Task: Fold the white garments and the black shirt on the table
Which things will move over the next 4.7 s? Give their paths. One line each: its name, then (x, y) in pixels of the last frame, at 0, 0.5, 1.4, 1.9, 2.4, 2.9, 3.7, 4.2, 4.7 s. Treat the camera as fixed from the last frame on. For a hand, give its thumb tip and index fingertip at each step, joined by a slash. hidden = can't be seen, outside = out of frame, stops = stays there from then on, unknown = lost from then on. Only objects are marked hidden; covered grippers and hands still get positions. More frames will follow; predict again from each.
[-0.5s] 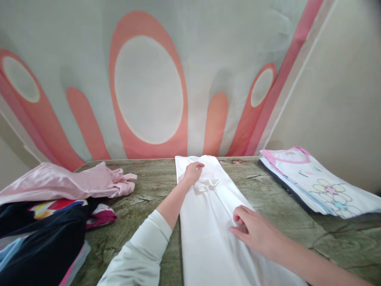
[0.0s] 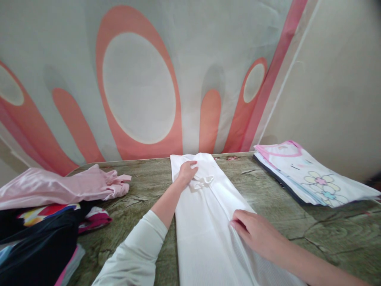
white garment: (210, 214) (210, 217) (208, 218) (208, 217) (207, 216) (210, 213) (215, 208) stops
left hand: (197, 168)/(197, 163) (198, 168)/(198, 163) (197, 166)/(196, 157) (193, 169)/(195, 162) (191, 172)/(192, 167) (211, 180)/(208, 170) (223, 192)/(222, 178) unknown
right hand: (234, 222)/(237, 230) (249, 265)/(252, 261) (255, 281)/outside (252, 285)/outside (253, 283)/outside (233, 213)/(226, 197) (231, 191)/(226, 179) (223, 163)/(224, 155) (215, 162)/(216, 155)

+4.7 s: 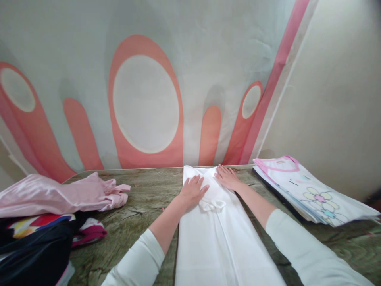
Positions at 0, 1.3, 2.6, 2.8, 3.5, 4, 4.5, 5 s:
left hand: (208, 188)/(204, 179) (207, 191)/(205, 180) (190, 174)/(187, 169) (187, 174)/(186, 168) (186, 173)/(185, 167) (206, 180)/(206, 173) (195, 178)/(193, 171) (203, 186)/(203, 179)
right hand: (215, 174)/(217, 167) (207, 180)/(208, 172) (215, 176)/(215, 170) (222, 172)/(222, 169) (223, 166)/(223, 164) (214, 173)/(216, 167) (226, 168)/(228, 165) (218, 184)/(218, 174)

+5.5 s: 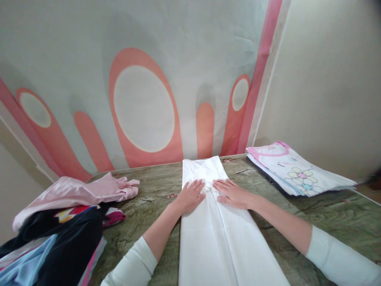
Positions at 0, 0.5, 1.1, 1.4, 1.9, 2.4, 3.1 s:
left hand: (205, 196)/(206, 185) (197, 224)/(200, 205) (197, 205)/(198, 192) (202, 237)/(207, 216) outside/(208, 260) outside outside
right hand: (219, 200)/(212, 185) (230, 213)/(223, 194) (222, 198)/(217, 183) (232, 228)/(222, 204) (247, 270)/(229, 235) outside outside

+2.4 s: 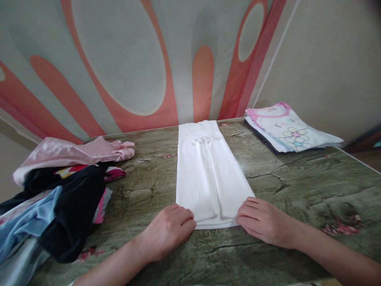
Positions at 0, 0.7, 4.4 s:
white garment: (207, 164) (206, 164) (205, 176)
right hand: (242, 222)/(242, 226) (240, 218)/(240, 222) (240, 183)/(244, 187)

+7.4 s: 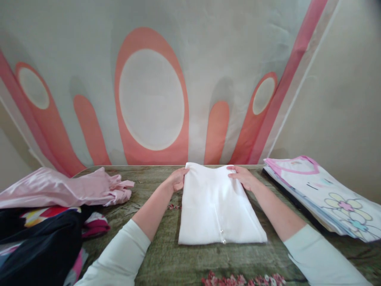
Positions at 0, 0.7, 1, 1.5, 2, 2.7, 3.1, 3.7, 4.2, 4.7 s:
white garment: (215, 204) (215, 202) (215, 202) (216, 201) (216, 202) (216, 199) (215, 199) (216, 199) (215, 199) (221, 214)
left hand: (192, 170)/(195, 169) (195, 175)/(191, 165) (193, 174)/(188, 159) (228, 205)/(229, 193) (227, 204)/(229, 190) (212, 238)/(232, 215) (208, 233)/(228, 222) unknown
right hand: (228, 176)/(227, 168) (230, 172)/(232, 162) (230, 172)/(234, 163) (231, 179)/(232, 168) (252, 222)/(246, 194) (266, 246)/(257, 215) (264, 239)/(256, 215) (264, 238)/(260, 224) (260, 272)/(245, 239) outside/(203, 272)

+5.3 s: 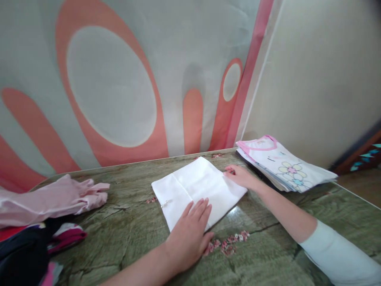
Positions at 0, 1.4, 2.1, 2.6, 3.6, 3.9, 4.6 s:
white garment: (198, 192) (209, 191) (207, 192) (206, 190) (203, 187) (193, 185) (196, 180)
left hand: (215, 237)/(216, 210) (177, 193)/(177, 182) (169, 204)/(169, 205) (226, 285)/(236, 280) (168, 179)/(161, 172) (171, 172)/(159, 160) (169, 167)/(163, 158)
right hand: (225, 174)/(225, 170) (238, 171)/(235, 165) (221, 197)/(226, 199) (225, 175)/(224, 167) (224, 184)/(225, 183) (211, 192)/(210, 188) (222, 186)/(222, 176)

